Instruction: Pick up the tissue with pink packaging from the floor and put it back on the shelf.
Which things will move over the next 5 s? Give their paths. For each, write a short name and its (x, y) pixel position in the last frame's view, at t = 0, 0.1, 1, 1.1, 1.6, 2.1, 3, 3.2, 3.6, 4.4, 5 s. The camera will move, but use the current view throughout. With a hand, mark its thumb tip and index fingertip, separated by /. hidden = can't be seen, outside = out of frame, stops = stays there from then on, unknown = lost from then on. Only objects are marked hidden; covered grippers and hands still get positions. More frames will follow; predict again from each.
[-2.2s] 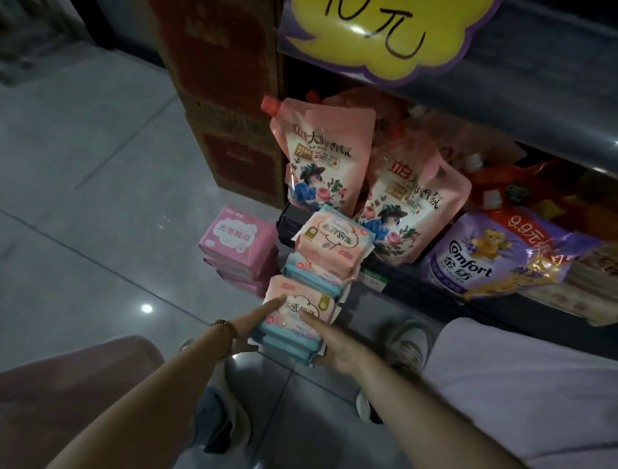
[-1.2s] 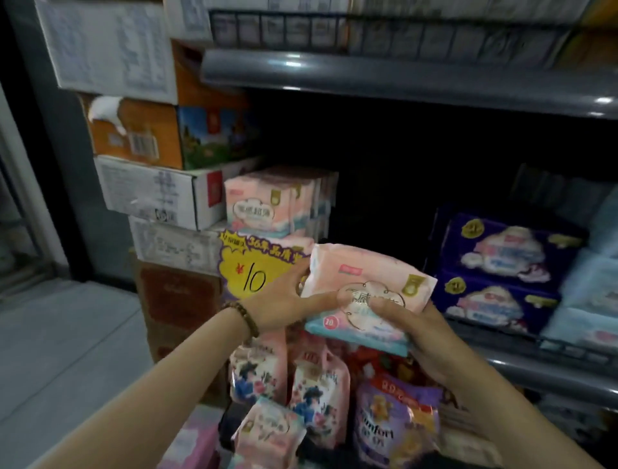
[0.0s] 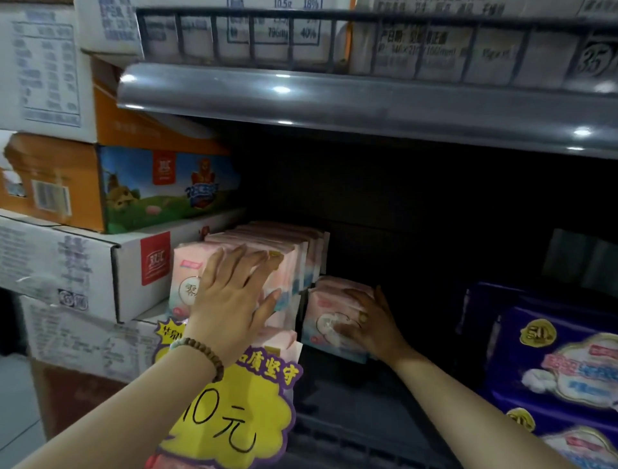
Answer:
peach-pink and blue tissue packs: (336, 319) (331, 315) (343, 307) stops
peach-pink and blue tissue packs: outside outside outside outside outside outside outside outside outside (409, 354) (345, 366)
left hand: (277, 284)/(271, 264) (278, 284)/(272, 263) (267, 401)/(264, 330) outside/(233, 414) outside outside outside outside outside (380, 362)/(363, 319) (316, 387)/(288, 316)
right hand: (333, 328)/(343, 291) (327, 325)/(334, 287) outside/(283, 416) outside outside outside outside outside outside (405, 393)/(432, 313) (351, 388)/(368, 317)

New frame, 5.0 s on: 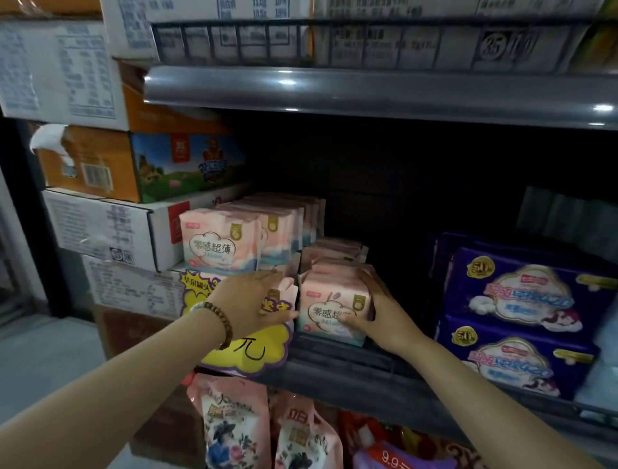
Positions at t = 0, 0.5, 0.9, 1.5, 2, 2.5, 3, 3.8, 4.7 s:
peach-pink and blue tissue packs: (334, 302) (323, 291) (308, 288) (311, 279) stops
peach-pink and blue tissue packs: outside outside outside outside outside outside outside (340, 303) (327, 319)
left hand: (306, 309)/(288, 265) (293, 307)/(290, 265) (294, 308)/(287, 269) (237, 455)/(236, 402) outside outside outside (291, 315)/(289, 277) (293, 331)/(289, 293)
right hand: (339, 318)/(355, 266) (326, 301)/(346, 260) (311, 301)/(329, 257) (276, 466)/(282, 399) outside outside outside (352, 310)/(359, 276) (330, 327)/(350, 282)

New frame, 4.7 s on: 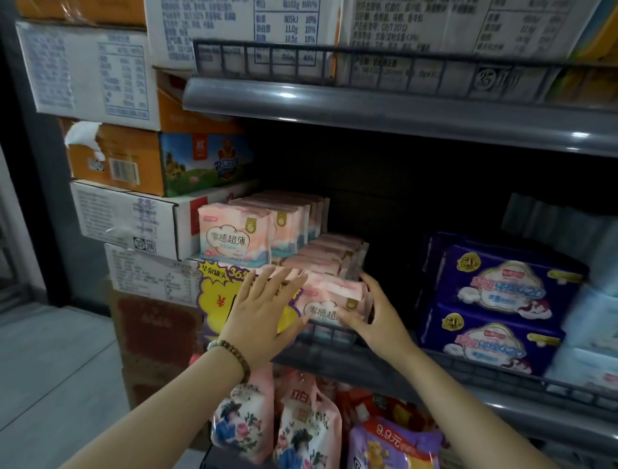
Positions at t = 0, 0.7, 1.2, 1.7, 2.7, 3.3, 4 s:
peach-pink and blue tissue packs: outside outside outside outside outside (374, 265) (344, 228)
left hand: (304, 314)/(299, 282) outside outside outside (297, 468)/(278, 377) (338, 242)/(326, 214) (289, 237)/(281, 211)
right hand: (336, 312)/(353, 273) outside outside outside outside/(320, 436) (381, 293)/(385, 254) (341, 236)/(349, 223)

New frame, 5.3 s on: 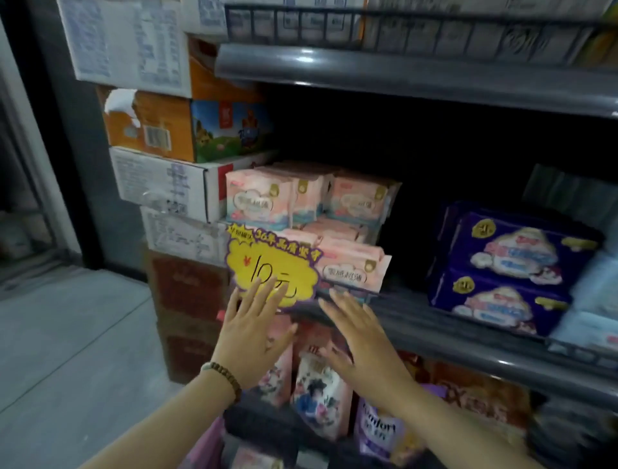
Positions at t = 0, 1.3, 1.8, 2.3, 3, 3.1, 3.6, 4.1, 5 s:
peach-pink and blue tissue packs: (257, 459) outside outside (302, 433) (379, 208) (370, 197) (342, 214) (335, 211) (341, 209)
left hand: (295, 322)/(285, 293) (250, 447)/outside outside (294, 415)/(279, 421) (370, 201)/(360, 188) (366, 187)/(355, 167) (332, 211)/(331, 164) (327, 212)/(325, 170) (343, 219)/(330, 182)
right hand: (318, 342)/(317, 294) outside outside (295, 455)/(303, 431) (374, 236)/(403, 192) (366, 224)/(394, 183) (339, 221)/(381, 185) (334, 223)/(353, 196) (377, 210)/(392, 208)

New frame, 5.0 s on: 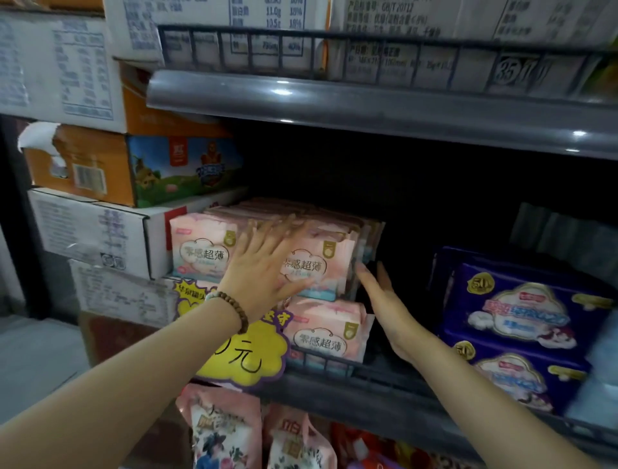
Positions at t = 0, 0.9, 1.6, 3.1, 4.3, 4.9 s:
bright pink tissue packs: outside outside outside outside (385, 276) (384, 290)
left hand: (315, 276)/(300, 229) (254, 372)/(250, 308) outside (141, 448)/(154, 450) (351, 264)/(321, 244) (352, 268)/(324, 241)
right hand: (356, 263)/(373, 255) (331, 332)/(369, 286) outside outside/(184, 439) (384, 276)/(387, 252) (385, 289)/(385, 263)

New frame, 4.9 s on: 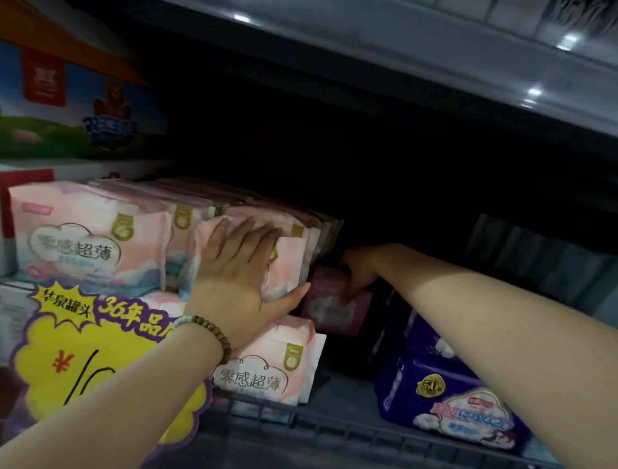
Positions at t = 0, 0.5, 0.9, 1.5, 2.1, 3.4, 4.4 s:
bright pink tissue packs: hidden hidden hidden hidden outside hidden (463, 288)
left hand: (305, 279)/(270, 240) (300, 282)/(268, 240) (287, 281)/(274, 221) outside outside outside/(216, 279) (397, 338)/(398, 214)
right hand: (338, 302)/(338, 271) (332, 299)/(337, 275) (317, 290)/(307, 253) outside outside outside/(369, 325) (413, 341)/(415, 232)

